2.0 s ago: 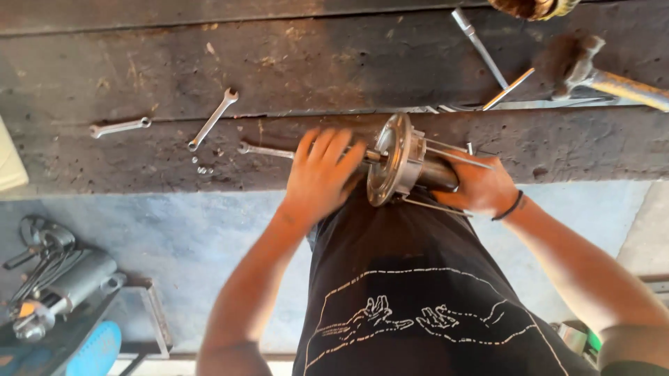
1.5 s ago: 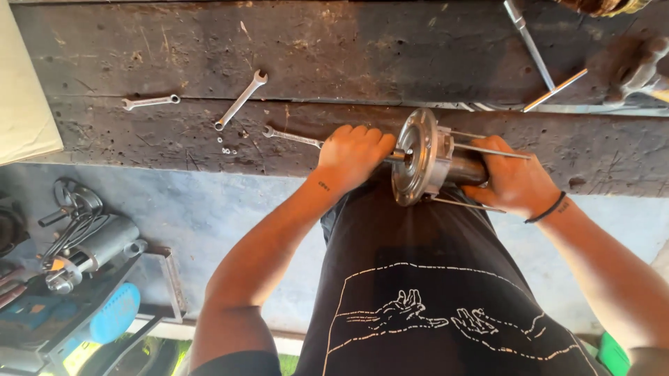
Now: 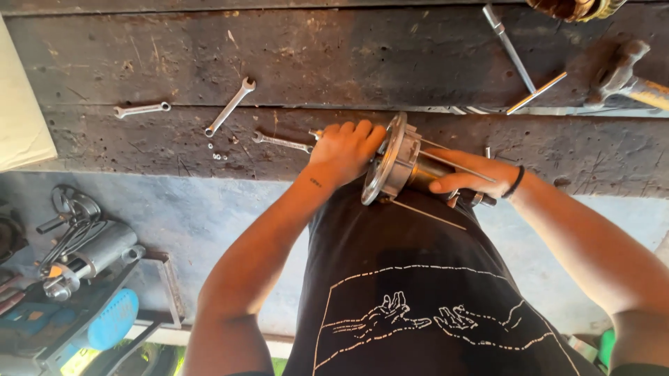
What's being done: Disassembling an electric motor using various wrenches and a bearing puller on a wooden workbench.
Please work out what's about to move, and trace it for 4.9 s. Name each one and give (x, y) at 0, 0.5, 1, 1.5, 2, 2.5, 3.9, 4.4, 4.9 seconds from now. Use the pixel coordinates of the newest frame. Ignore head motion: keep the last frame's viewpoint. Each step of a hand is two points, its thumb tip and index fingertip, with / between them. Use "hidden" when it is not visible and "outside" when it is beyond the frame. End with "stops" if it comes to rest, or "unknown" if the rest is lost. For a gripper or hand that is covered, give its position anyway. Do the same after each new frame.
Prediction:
motor rotor with end cover and long bolts: (399, 163) (399, 164) (405, 158) (415, 165) (413, 165) (412, 164) (417, 160) (425, 159) (395, 104)
left hand: (370, 138)/(368, 138) (365, 163)/(360, 156) (375, 148)/(369, 145) (382, 141)/(377, 141) (386, 148)/(379, 142) (379, 134)/(377, 138) (390, 135)/(381, 137) (340, 122)/(355, 117) (352, 194)/(352, 181)
right hand: (422, 190)/(408, 161) (425, 203)/(417, 168) (440, 202)/(431, 189) (449, 206)/(436, 188) (437, 211)/(433, 169) (449, 211)/(438, 193) (451, 212)/(448, 208) (447, 204)/(457, 160) (390, 160)/(420, 133)

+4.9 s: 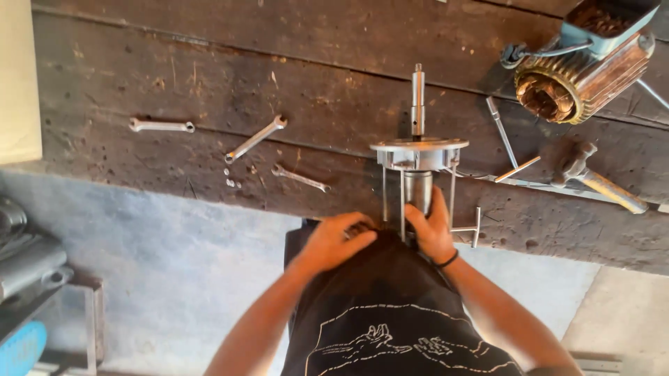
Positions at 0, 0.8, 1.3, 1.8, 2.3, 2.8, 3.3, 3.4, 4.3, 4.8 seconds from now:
motor rotor with end cover and long bolts: (418, 160) (388, 156) (374, 182) (372, 211) (377, 199) (372, 206) (369, 227) (375, 239) (379, 264) (381, 277)
left hand: (373, 234)/(370, 222) (359, 217)/(354, 179) (314, 214)/(328, 178) (336, 243)/(328, 204) (353, 193)/(363, 179) (341, 200)/(351, 184) (336, 253)/(350, 217) (340, 257)/(356, 219) (331, 290)/(353, 249) (338, 279)/(359, 253)
right hand: (404, 206)/(426, 186) (358, 219)/(379, 189) (434, 192)/(440, 165) (409, 214)/(415, 202) (412, 218)/(416, 224) (398, 220)/(410, 213) (399, 245)/(409, 229) (403, 253)/(418, 240) (406, 287)/(424, 276) (406, 294)/(428, 286)

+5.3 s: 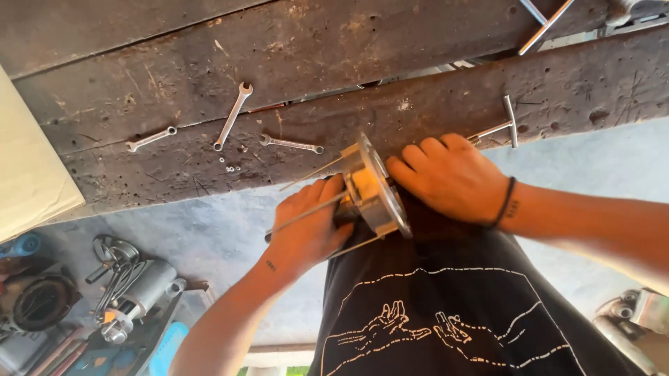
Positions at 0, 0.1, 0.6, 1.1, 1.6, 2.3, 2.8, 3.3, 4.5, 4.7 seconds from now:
motor rotor with end cover and long bolts: (368, 191) (369, 182) (364, 176) (373, 179) (381, 190) (375, 172) (376, 173) (397, 187) (370, 165) (366, 154)
left hand: (350, 228)/(341, 182) (352, 220)/(342, 175) (365, 205)/(347, 180) (362, 221)/(348, 185) (359, 233)/(350, 185) (347, 196)/(349, 167) (354, 204)/(348, 164) (350, 187)/(354, 180) (360, 206)/(343, 173) (355, 196)/(339, 162)
right hand: (404, 171)/(404, 164) (400, 162)/(408, 159) (389, 144)/(399, 148) (405, 178)/(426, 165) (415, 196)/(437, 181) (419, 181)/(427, 158) (401, 173)/(424, 159) (415, 193)/(441, 181) (447, 152)/(441, 111) (440, 155)/(440, 108)

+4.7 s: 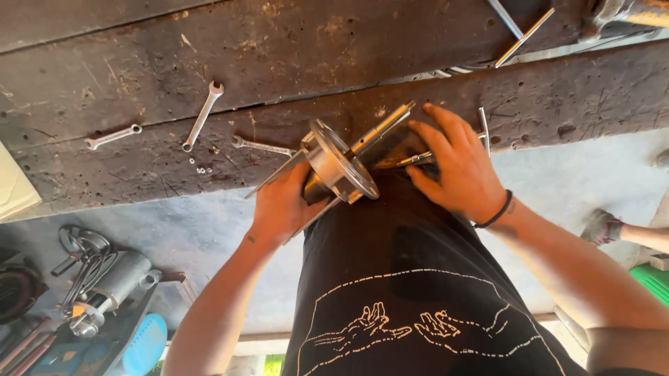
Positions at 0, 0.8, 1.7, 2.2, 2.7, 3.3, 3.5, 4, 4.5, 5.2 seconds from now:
motor rotor with end cover and long bolts: (337, 165) (338, 155) (337, 160) (333, 154) (330, 154) (351, 153) (354, 157) (360, 160) (360, 148) (366, 153)
left hand: (327, 206)/(311, 170) (316, 165)/(318, 150) (317, 184)/(319, 147) (314, 181)/(315, 152) (319, 180)/(314, 146) (320, 177)/(321, 143) (320, 173)/(326, 141) (325, 179)/(332, 143) (332, 178)/(333, 138) (336, 177)/(340, 138)
right hand: (410, 168)/(410, 123) (405, 148)/(404, 117) (406, 153)/(400, 135) (403, 151)/(399, 130) (365, 157)/(372, 137) (373, 170)/(385, 147) (380, 175)/(376, 169) (368, 189)/(353, 172) (397, 161)/(398, 146) (402, 158)/(409, 148)

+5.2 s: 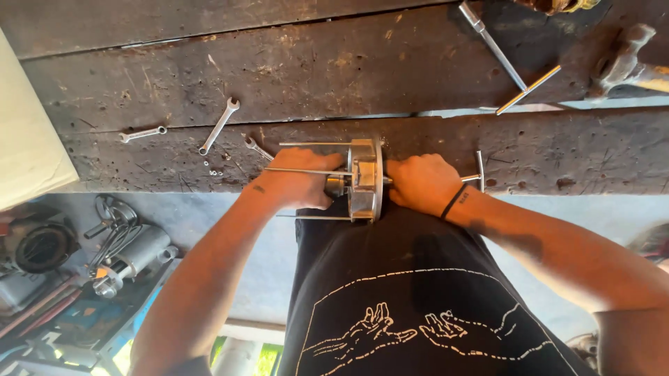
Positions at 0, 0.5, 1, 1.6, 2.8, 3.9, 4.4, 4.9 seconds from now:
left hand: (327, 200)/(337, 163) (326, 202)/(337, 164) (326, 195)/(342, 162) (326, 193)/(343, 157) (320, 191)/(336, 154) (345, 166)/(336, 166) (336, 175)/(334, 169) (342, 180)/(336, 171)
right hand: (393, 189)/(402, 180) (397, 190)/(408, 184) (397, 194)/(408, 189) (396, 194)/(408, 182) (387, 190)/(399, 175) (372, 189)/(393, 183) (382, 189)/(400, 178) (385, 194)/(396, 188)

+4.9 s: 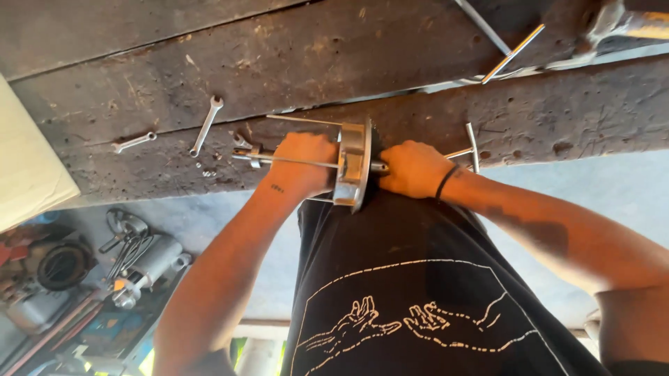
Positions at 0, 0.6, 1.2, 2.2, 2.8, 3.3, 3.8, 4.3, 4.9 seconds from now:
motor rotor with end cover and long bolts: (348, 165) (346, 164) (339, 162) (365, 144) (358, 144) (364, 150) (352, 152) stops
left hand: (333, 169)/(327, 161) (333, 165)/(331, 162) (310, 181)/(302, 135) (305, 159)/(291, 138) (285, 149)/(277, 131) (270, 137)/(270, 115) (308, 171)/(286, 144) (303, 170)/(290, 149) (304, 166)/(293, 149)
right hand: (377, 179)/(389, 172) (367, 178)/(382, 166) (372, 180)/(380, 159) (389, 165)/(413, 156) (391, 160)/(408, 153) (399, 153)/(412, 152) (396, 161)/(396, 138) (412, 157)/(416, 138) (405, 150)/(412, 136)

